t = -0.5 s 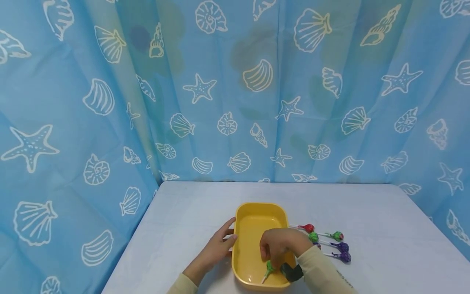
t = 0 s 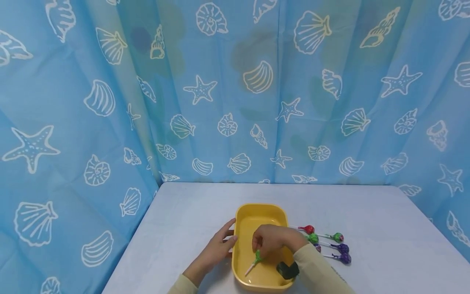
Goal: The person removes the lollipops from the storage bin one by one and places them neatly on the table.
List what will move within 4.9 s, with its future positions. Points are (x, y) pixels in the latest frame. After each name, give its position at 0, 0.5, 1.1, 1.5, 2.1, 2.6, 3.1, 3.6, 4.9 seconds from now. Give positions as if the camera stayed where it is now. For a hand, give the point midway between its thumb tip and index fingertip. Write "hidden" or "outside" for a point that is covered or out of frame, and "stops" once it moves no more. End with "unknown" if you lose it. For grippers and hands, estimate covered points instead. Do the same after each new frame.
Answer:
green lollipop: (258, 256) (255, 254) (254, 252) (254, 248) (277, 239) (303, 242) (321, 247) (337, 258) (349, 269)
right hand: (261, 250) (258, 249) (259, 249) (259, 245) (280, 237) (303, 239) (321, 244) (336, 253) (348, 265)

